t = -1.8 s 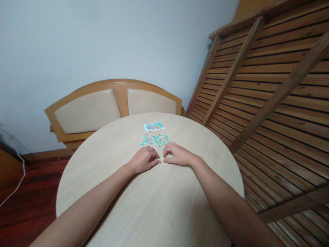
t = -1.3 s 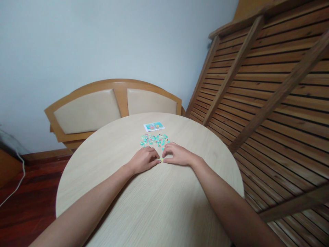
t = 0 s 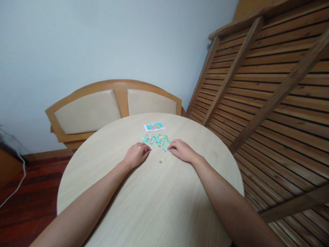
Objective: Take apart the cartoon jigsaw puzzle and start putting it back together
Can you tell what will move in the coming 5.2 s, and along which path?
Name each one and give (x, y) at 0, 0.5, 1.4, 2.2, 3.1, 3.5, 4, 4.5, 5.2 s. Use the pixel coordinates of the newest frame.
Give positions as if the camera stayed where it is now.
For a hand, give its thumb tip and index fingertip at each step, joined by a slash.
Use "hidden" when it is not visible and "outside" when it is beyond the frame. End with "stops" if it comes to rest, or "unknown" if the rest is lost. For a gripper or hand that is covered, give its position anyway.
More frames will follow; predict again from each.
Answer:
small yellow puzzle piece: hidden hidden hidden hidden (174, 159) (174, 159) (164, 154) (163, 155) (164, 158)
left hand: (148, 152)/(150, 152) (152, 151)/(154, 146) (154, 156)/(160, 148) (154, 157)/(159, 155) (156, 158)/(161, 157) (158, 163)/(162, 160) (163, 157)/(163, 155) (161, 154)/(161, 156) (161, 159)/(162, 160)
right hand: (170, 150)/(168, 150) (163, 153)/(160, 149) (164, 152)/(166, 136) (184, 146)/(181, 144) (178, 161)/(175, 161) (177, 162)/(173, 160) (163, 154)/(166, 153) (163, 158)/(164, 156) (164, 163)/(164, 161)

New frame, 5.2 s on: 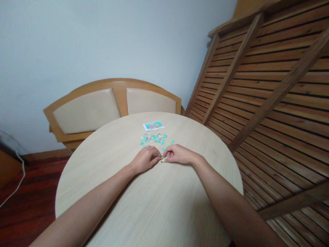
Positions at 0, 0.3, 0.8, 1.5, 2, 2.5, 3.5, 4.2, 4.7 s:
small turquoise puzzle piece: hidden hidden hidden hidden hidden (157, 151) (158, 161) stops
left hand: (160, 158)/(161, 159) (160, 160)/(162, 159) (160, 158)/(161, 160) (162, 161)/(161, 160) (162, 162)/(162, 162) (151, 152)/(153, 149) (159, 162)/(160, 161) (161, 163)/(160, 164) (159, 163)/(160, 161)

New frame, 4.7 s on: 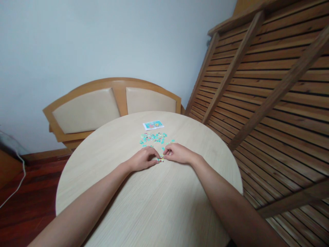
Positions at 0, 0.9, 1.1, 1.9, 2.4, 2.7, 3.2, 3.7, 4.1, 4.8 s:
left hand: (159, 162)/(160, 160) (145, 147)/(145, 143) (148, 148)/(149, 143) (144, 146)/(144, 143) (150, 151)/(154, 148) (154, 154)/(157, 154) (156, 157)/(160, 156) (158, 161)/(161, 162) (154, 152)/(156, 143) (154, 149)/(154, 142)
right hand: (164, 157)/(164, 157) (167, 154)/(165, 154) (168, 150)/(168, 150) (169, 148)/(169, 148) (168, 149)/(168, 148) (168, 150)/(166, 148) (164, 151)/(158, 152) (169, 150)/(164, 150) stops

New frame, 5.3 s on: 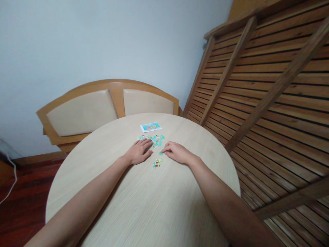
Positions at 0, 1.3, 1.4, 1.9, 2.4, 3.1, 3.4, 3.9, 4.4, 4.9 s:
small turquoise puzzle piece: hidden hidden hidden (187, 142) (164, 161) (164, 161) (163, 161) (162, 161) (165, 159) (165, 159)
left hand: (152, 151)/(153, 144) (157, 168)/(159, 163) (156, 168)/(159, 163) (158, 166)/(158, 162) (157, 164)/(158, 161) stops
right hand: (165, 153)/(160, 153) (172, 145)/(169, 139) (174, 144)/(171, 139) (189, 143)/(186, 142) (166, 159)/(160, 158) (165, 162)/(166, 162) (165, 164)/(164, 161) (164, 163)/(162, 160) (168, 161)/(164, 159) (169, 161)/(164, 159)

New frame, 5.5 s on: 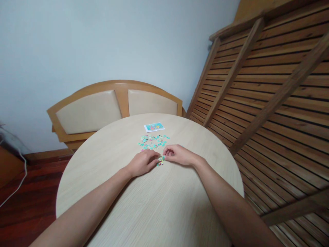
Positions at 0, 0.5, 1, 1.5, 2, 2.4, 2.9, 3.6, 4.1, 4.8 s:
small turquoise puzzle piece: (163, 157) (159, 155) (156, 159) (156, 159) (157, 159) (158, 160) (158, 160) (157, 160) hidden hidden
right hand: (165, 160)/(164, 158) (160, 158)/(159, 156) (162, 164)/(158, 160) (163, 163)/(160, 159) (162, 164)/(159, 159) (161, 165)/(160, 159) (162, 165)/(159, 160) (165, 161)/(163, 158) (180, 149)/(179, 149) (183, 146)/(178, 145)

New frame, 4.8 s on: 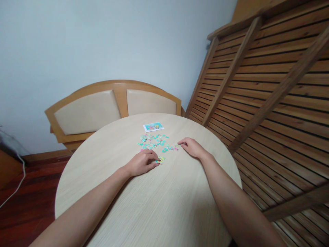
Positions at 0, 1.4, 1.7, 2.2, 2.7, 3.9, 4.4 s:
left hand: (159, 164)/(161, 162) (160, 165)/(161, 164) (159, 167)/(162, 165) (153, 153)/(155, 148) (149, 150)/(149, 146) (141, 148)/(139, 145) (154, 155)/(157, 151)
right hand: (182, 145)/(178, 145) (179, 146)/(175, 145) (178, 146)/(174, 145) (177, 147)/(174, 145) stops

